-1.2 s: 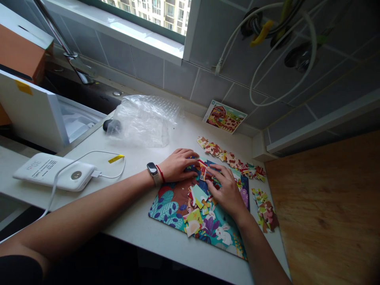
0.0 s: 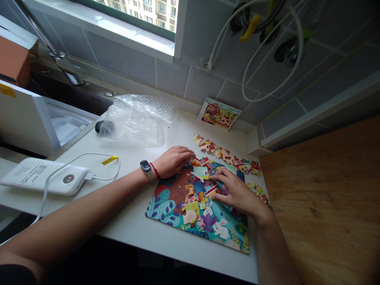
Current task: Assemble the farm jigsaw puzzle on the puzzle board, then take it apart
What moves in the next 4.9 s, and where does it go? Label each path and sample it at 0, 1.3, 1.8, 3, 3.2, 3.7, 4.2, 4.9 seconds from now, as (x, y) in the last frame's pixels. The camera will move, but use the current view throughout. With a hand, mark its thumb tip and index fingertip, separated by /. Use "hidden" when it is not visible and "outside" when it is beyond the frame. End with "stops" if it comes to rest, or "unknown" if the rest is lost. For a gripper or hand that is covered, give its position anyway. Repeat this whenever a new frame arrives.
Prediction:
pale green puzzle piece with red edge: (201, 173) (215, 178) stops
barn window puzzle piece: (211, 192) (227, 201) (193, 175) (192, 175) (191, 174) (192, 175) (192, 175) (195, 172)
left hand: (190, 159)/(198, 159) (194, 173)/(201, 166) (189, 166)/(197, 166) (190, 161)/(195, 161) (189, 161)/(195, 163) (187, 165)/(193, 166) (192, 171)/(194, 166) (186, 143)/(188, 146)
right hand: (212, 194)/(207, 179) (226, 194)/(228, 196) (198, 176)/(196, 164) (196, 177)/(196, 170) (196, 177)/(194, 170) (197, 178)/(194, 173) (195, 180)/(191, 173) (201, 213)/(187, 201)

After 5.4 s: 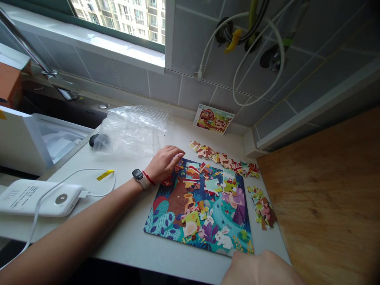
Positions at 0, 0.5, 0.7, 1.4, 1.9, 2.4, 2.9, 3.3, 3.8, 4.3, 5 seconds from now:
left hand: (184, 155)/(186, 157) (186, 165)/(188, 163) (182, 169)/(189, 165) (186, 159)/(179, 157) (190, 181)/(186, 183) (186, 177)/(193, 176) (187, 179)/(193, 176) (188, 179)/(193, 176) (186, 176)/(193, 175) (189, 190)/(195, 169) (186, 184)/(193, 169)

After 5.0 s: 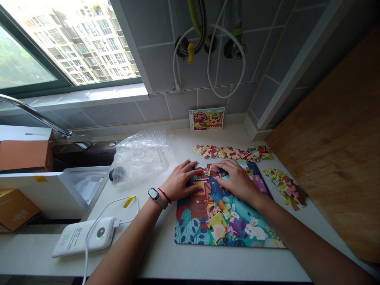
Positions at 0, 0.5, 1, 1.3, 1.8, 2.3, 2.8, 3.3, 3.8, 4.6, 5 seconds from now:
red barn wall puzzle piece: hidden hidden hidden (184, 177) (187, 181) (187, 182) (188, 182) (189, 188) (189, 189) (190, 188) (190, 186)
red puzzle piece with white stripes: (211, 169) (208, 181) (205, 182) hidden hidden hidden hidden hidden hidden hidden hidden
left hand: (200, 188)/(202, 171) (191, 170)/(198, 167) (202, 189)/(206, 175) (192, 181)/(194, 174) (185, 187)/(189, 180) (184, 186)/(190, 181) (186, 188)/(191, 175) (186, 194)/(194, 185) (185, 198)/(193, 189) (190, 197)/(193, 187) (195, 199)/(196, 180)
right hand: (216, 174)/(211, 165) (211, 187)/(204, 178) (209, 186)/(203, 176) (207, 190)/(201, 173) (206, 196)/(200, 186) (206, 196)/(200, 185) (206, 198)/(200, 185) (206, 197)/(202, 184) (207, 198)/(202, 184) (206, 197)/(202, 184) (206, 200)/(201, 179)

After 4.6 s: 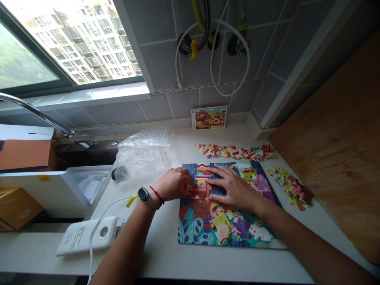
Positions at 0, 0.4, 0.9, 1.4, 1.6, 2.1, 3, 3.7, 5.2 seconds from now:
pale green puzzle piece with red edge: hidden hidden hidden hidden (230, 181) (231, 182) (220, 177) (209, 172) (191, 174)
left hand: (193, 197)/(196, 187) (198, 199)/(198, 180) (196, 188)/(196, 177) (195, 176)/(194, 174) (197, 176)/(195, 175) (203, 173)/(196, 181) (213, 186)/(209, 170) (208, 176)/(207, 167) (197, 177)/(198, 167)
right hand: (209, 197)/(204, 184) (209, 200)/(204, 179) (215, 199)/(207, 176) (218, 197)/(209, 175) (225, 168)/(217, 164) (236, 191)/(226, 172) (223, 170)/(221, 170) (216, 176)/(213, 166) (214, 197)/(206, 177)

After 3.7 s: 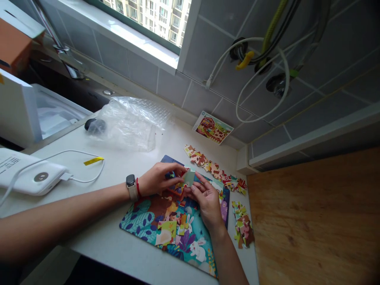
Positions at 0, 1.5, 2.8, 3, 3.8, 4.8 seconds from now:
pale green puzzle piece with red edge: (188, 177) (169, 169) (171, 165) (173, 165) (174, 167) (171, 165)
left hand: (184, 180)/(187, 171) (172, 175)/(179, 166) (173, 171)/(177, 159) (164, 162)/(178, 158) (174, 172)/(179, 164) (174, 163)/(179, 159)
right hand: (191, 185)/(193, 173) (177, 201)/(181, 179) (177, 203)/(180, 181) stops

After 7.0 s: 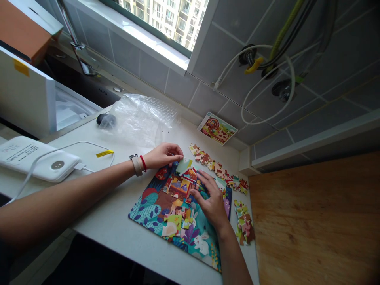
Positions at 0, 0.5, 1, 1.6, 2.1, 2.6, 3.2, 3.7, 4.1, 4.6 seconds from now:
pale green puzzle piece with red edge: (183, 165) (192, 186) (203, 175) (202, 175) (202, 176) (202, 175) (201, 173) stops
left hand: (184, 159)/(181, 160) (190, 180)/(191, 179) (185, 183)/(191, 179) stops
right hand: (192, 189)/(194, 175) (199, 185)/(198, 174) (209, 180)/(208, 177) (206, 181)/(204, 177) (206, 181)/(203, 176) (207, 183)/(202, 175) (202, 181)/(197, 175) stops

